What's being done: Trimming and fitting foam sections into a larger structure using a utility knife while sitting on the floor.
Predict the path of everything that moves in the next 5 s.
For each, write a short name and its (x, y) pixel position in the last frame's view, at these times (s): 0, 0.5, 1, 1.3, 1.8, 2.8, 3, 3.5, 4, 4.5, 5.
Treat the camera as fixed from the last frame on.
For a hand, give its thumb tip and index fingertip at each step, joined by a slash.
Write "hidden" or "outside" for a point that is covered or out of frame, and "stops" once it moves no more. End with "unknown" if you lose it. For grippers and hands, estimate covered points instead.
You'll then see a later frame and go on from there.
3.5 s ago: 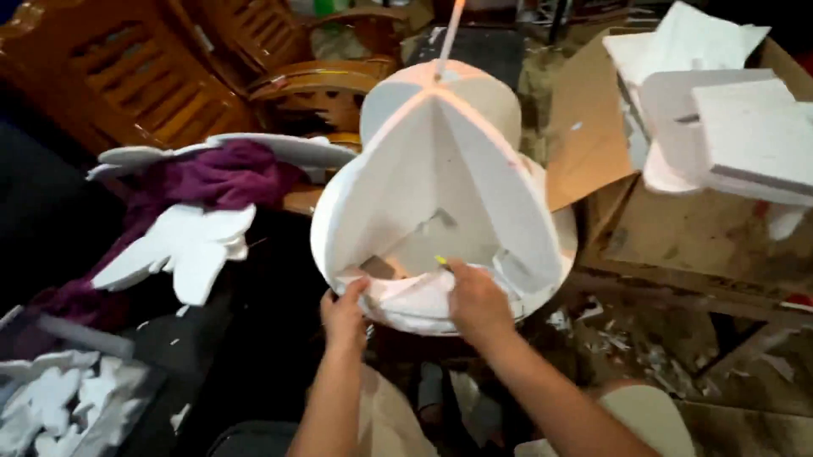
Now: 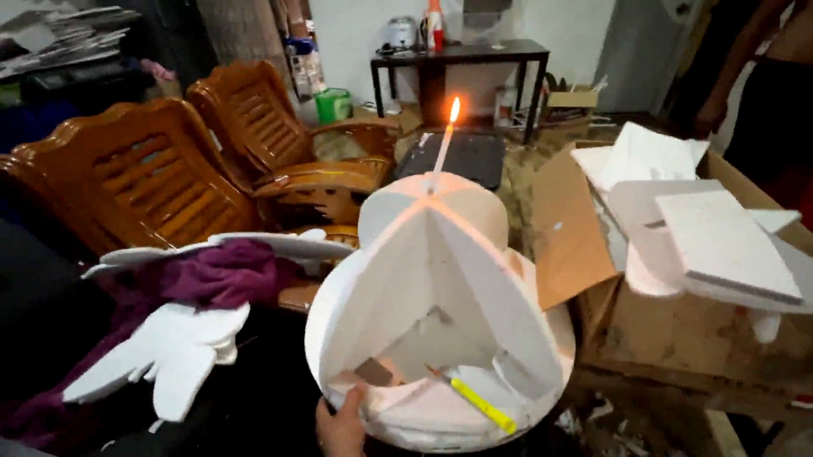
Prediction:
translucent glue stick: (521, 368) (521, 368) (527, 374) (527, 370) (500, 135) (484, 126) (487, 120) (486, 123) stops

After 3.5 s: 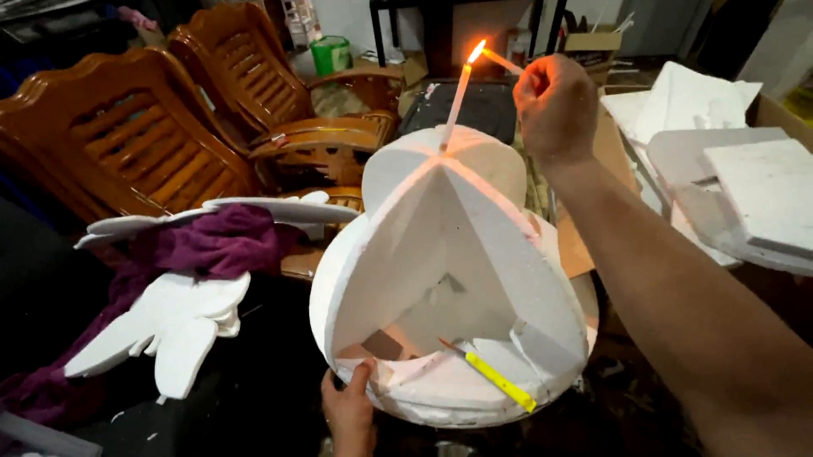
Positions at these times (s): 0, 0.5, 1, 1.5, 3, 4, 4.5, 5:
translucent glue stick: (506, 63) (503, 69) (500, 66) (500, 67) (499, 69) (499, 67) (503, 65) (462, 198)
right hand: (532, 81)/(526, 89) (525, 81)/(518, 91) (527, 83)/(518, 92) (521, 78)/(515, 92) (525, 85)/(519, 91) (520, 78)/(515, 90) (526, 82)/(520, 87) (471, 229)/(473, 233)

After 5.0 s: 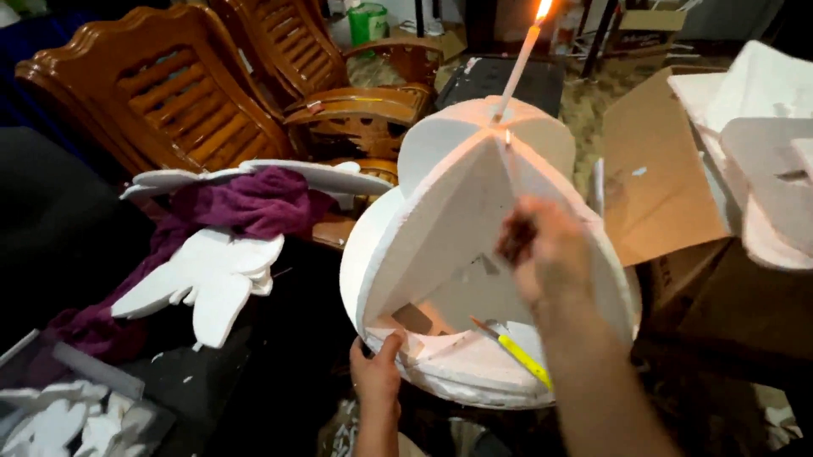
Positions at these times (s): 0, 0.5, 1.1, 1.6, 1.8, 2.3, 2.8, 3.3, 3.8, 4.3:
translucent glue stick: (513, 171) (479, 248) (432, 282) (428, 293) (429, 293) (404, 300) (403, 303) stops
small white foam piece: (415, 345) (417, 345) (392, 340) (395, 340) (397, 337) (395, 336) stops
left hand: (399, 334)/(362, 334) (399, 333)/(358, 337) (402, 332)/(371, 335) (420, 335)/(369, 339) (417, 336)/(370, 336) (402, 335)/(378, 337) (400, 335)/(377, 336) (399, 335)/(371, 330) stops
right hand: (521, 205)/(522, 210) (489, 275)/(485, 268) (459, 291)/(464, 284) (444, 311)/(449, 300) (442, 310)/(437, 299) (419, 310)/(416, 305) (417, 311)/(413, 307) (415, 314)/(407, 311) stops

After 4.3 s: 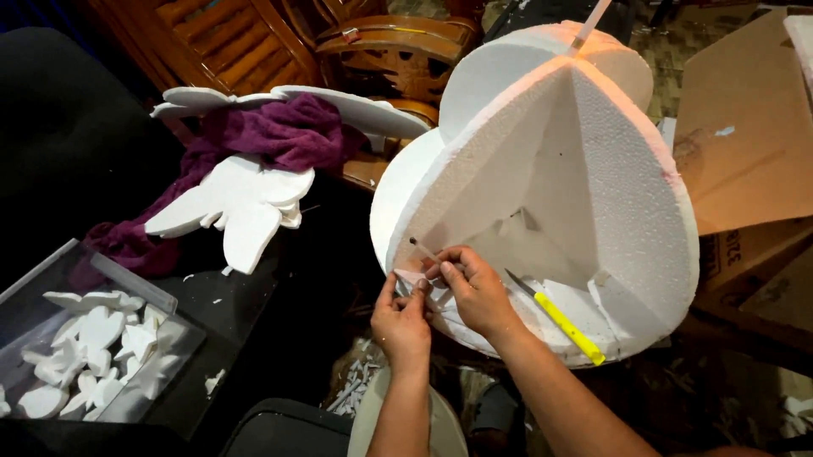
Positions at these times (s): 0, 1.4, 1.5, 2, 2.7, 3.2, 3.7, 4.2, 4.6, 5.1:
translucent glue stick: (429, 254) (429, 258) (428, 259) (419, 276) (418, 275) (426, 268) (429, 265) (423, 268) (425, 271) (427, 277)
small white foam piece: (413, 281) (414, 283) (417, 289) (422, 326) stops
left hand: (421, 286)/(393, 278) (420, 285)/(406, 288) (414, 290)/(403, 291) (424, 327)/(421, 317) stops
right hand: (443, 265)/(434, 262) (444, 266)/(436, 262) (443, 266)/(435, 263) (436, 275)/(432, 266) (431, 280)/(429, 276) (444, 275)/(442, 272) (447, 277)/(448, 273) (441, 275)/(435, 270) (428, 273)/(431, 271) (437, 277)/(444, 276)

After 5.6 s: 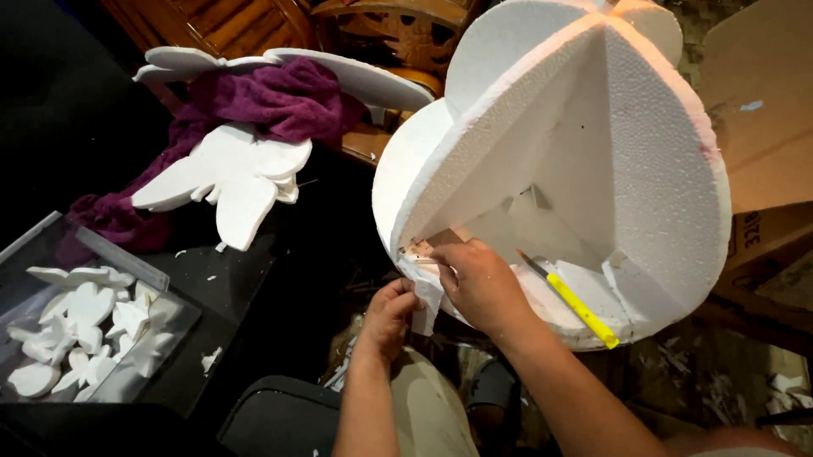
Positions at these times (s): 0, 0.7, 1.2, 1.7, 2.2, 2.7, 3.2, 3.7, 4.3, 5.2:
small white foam piece: (427, 305) (425, 305) (426, 305) (427, 306) (426, 306) (426, 305) (421, 304) (429, 268) (429, 261) (422, 259)
left hand: (426, 308)/(423, 296) (425, 308)/(421, 298) (424, 308)/(422, 296) (426, 307)/(425, 296) (425, 307)/(423, 296) (426, 307)/(424, 295) (420, 306)/(416, 295) (421, 268)/(414, 277) (420, 257)/(411, 270) (402, 245)/(391, 229)
right hand: (445, 267)/(438, 262) (442, 267)/(447, 273) (451, 248)/(463, 254) (458, 260)/(455, 251) (452, 250)/(456, 256) (446, 249)/(447, 250) (507, 249)/(488, 236) (438, 293)/(452, 264) (442, 283)/(451, 268) (436, 277)/(447, 264)

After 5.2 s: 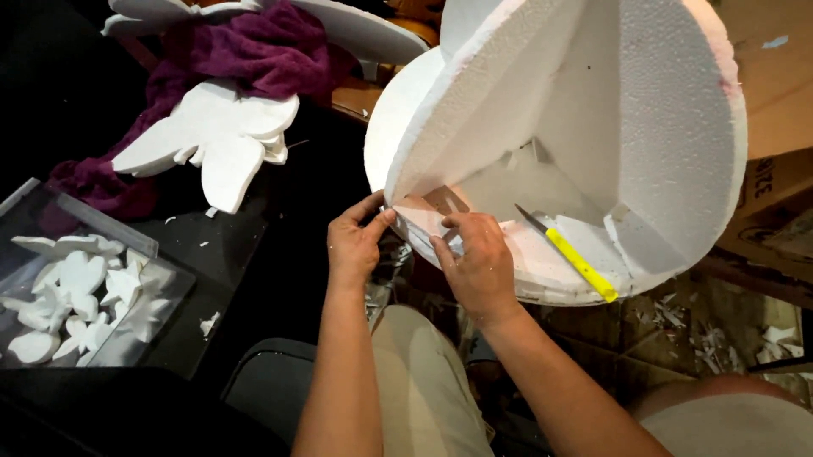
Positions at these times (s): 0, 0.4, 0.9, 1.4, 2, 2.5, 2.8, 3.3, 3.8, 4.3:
translucent glue stick: hidden hidden hidden hidden (450, 210) (442, 209) (442, 209) (441, 208) (486, 224) (556, 278)
small white foam piece: (420, 221) (420, 220) (420, 222) (421, 221) (421, 216) (418, 217) (416, 217) (417, 218) (439, 225) (426, 217)
left hand: (399, 207)/(387, 191) (397, 206)/(386, 192) (396, 211)/(386, 192) (403, 220)/(392, 194) (403, 204)/(391, 192) (398, 198)/(390, 191) (394, 197)/(389, 190) (391, 198)/(387, 191) (407, 199)/(376, 188) (465, 218)/(386, 217)
right hand: (435, 239)/(446, 225) (432, 238)/(445, 225) (433, 238)/(446, 224) (441, 244)/(448, 223) (439, 240)/(442, 229) (437, 235)/(437, 232) (436, 235)/(436, 231) (438, 234)/(437, 230) (492, 261)/(480, 252) (564, 310)/(545, 304)

